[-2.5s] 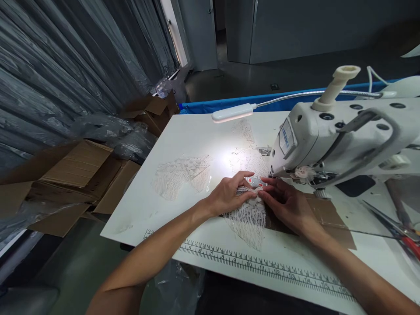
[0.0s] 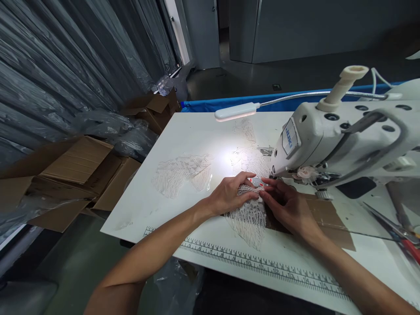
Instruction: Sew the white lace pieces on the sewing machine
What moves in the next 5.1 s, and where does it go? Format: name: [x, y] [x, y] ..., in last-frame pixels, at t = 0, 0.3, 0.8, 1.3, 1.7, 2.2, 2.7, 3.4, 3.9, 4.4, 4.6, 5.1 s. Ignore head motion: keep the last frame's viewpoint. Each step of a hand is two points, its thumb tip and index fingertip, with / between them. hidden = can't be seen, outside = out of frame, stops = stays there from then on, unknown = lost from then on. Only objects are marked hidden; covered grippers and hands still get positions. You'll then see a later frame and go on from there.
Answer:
white lace piece: [249, 210] [250, 209] [251, 204] [253, 202] [259, 202] [262, 200] [263, 203] [262, 203] [264, 203] [265, 203] [264, 203] [263, 200]
left hand: [258, 199]/[257, 177] [260, 196]/[258, 177] [255, 189]/[255, 177] [256, 197]/[253, 197] [259, 210]/[262, 194] [263, 210]/[267, 192] [259, 205]/[268, 191] [252, 205]/[267, 192] [260, 214]/[267, 191] [259, 214]/[268, 192] [260, 213]/[267, 192] [266, 212]/[266, 192]
right hand: [261, 192]/[261, 182] [260, 192]/[260, 182] [276, 205]/[264, 196] [271, 226]/[255, 215] [280, 219]/[265, 208] [284, 216]/[267, 204] [287, 213]/[269, 203] [282, 226]/[267, 220] [284, 218]/[268, 208] [280, 221]/[264, 210] [279, 224]/[265, 219] [283, 224]/[267, 219]

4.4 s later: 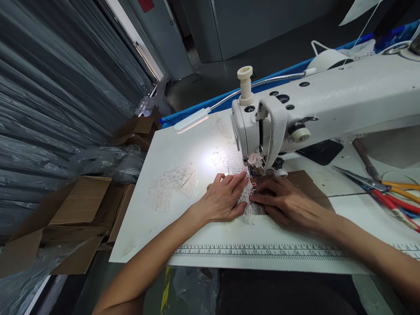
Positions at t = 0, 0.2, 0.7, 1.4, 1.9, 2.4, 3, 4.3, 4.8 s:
white lace piece: [248, 193] [248, 194] [246, 191] [246, 189] [247, 190] [245, 188] [243, 186] stops
left hand: [245, 205]/[249, 182] [245, 204]/[249, 182] [249, 202]/[248, 182] [250, 195]/[250, 180] [250, 194]/[250, 179] [249, 195]/[250, 180] [249, 194]/[252, 178] [247, 193]/[251, 179] [249, 191]/[250, 175]
right hand: [264, 206]/[248, 200] [264, 209]/[252, 208] [268, 208]/[253, 208] [267, 202]/[249, 192] [266, 202]/[248, 192] [267, 202]/[249, 193] [265, 201]/[248, 193] [266, 192]/[252, 185] [266, 189]/[253, 181]

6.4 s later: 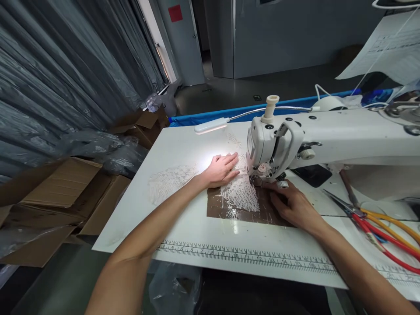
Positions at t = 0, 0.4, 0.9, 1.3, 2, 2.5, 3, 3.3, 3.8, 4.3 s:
white lace piece: [239, 186] [243, 183] [241, 183] [242, 184] [242, 185] [242, 184] [241, 181] [241, 181] [240, 181] [240, 177]
left hand: [239, 173]/[238, 167] [251, 213]/[247, 208] [257, 208]/[252, 198] [249, 196]/[248, 196] [248, 202]/[245, 205] [250, 204]/[249, 206] [251, 206]/[250, 207] [248, 204]/[248, 207] [251, 216]/[249, 211] [247, 218]/[249, 209]
right hand: [272, 195]/[264, 194] [273, 194]/[262, 191] [256, 199]/[254, 197] [263, 207]/[250, 197] [265, 219]/[251, 208] [267, 220]/[252, 209] [266, 199]/[254, 190] stops

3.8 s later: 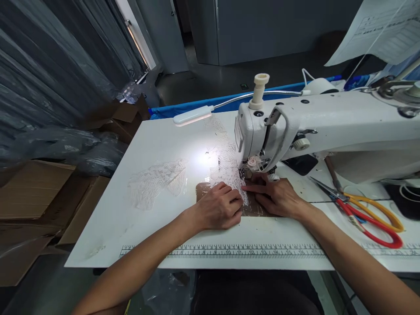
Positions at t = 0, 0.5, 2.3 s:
white lace piece: [230, 175] [229, 171] [222, 161]
left hand: [242, 210]/[240, 205] [238, 213]/[240, 203] [241, 200]/[241, 179]
right hand: [256, 194]/[243, 186] [256, 193]/[243, 184] [264, 177]/[256, 176]

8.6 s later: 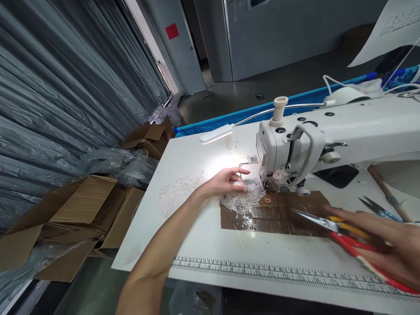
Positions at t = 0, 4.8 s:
white lace piece: [244, 194] [234, 170]
left hand: [249, 193]/[251, 176] [249, 269]/[253, 227]

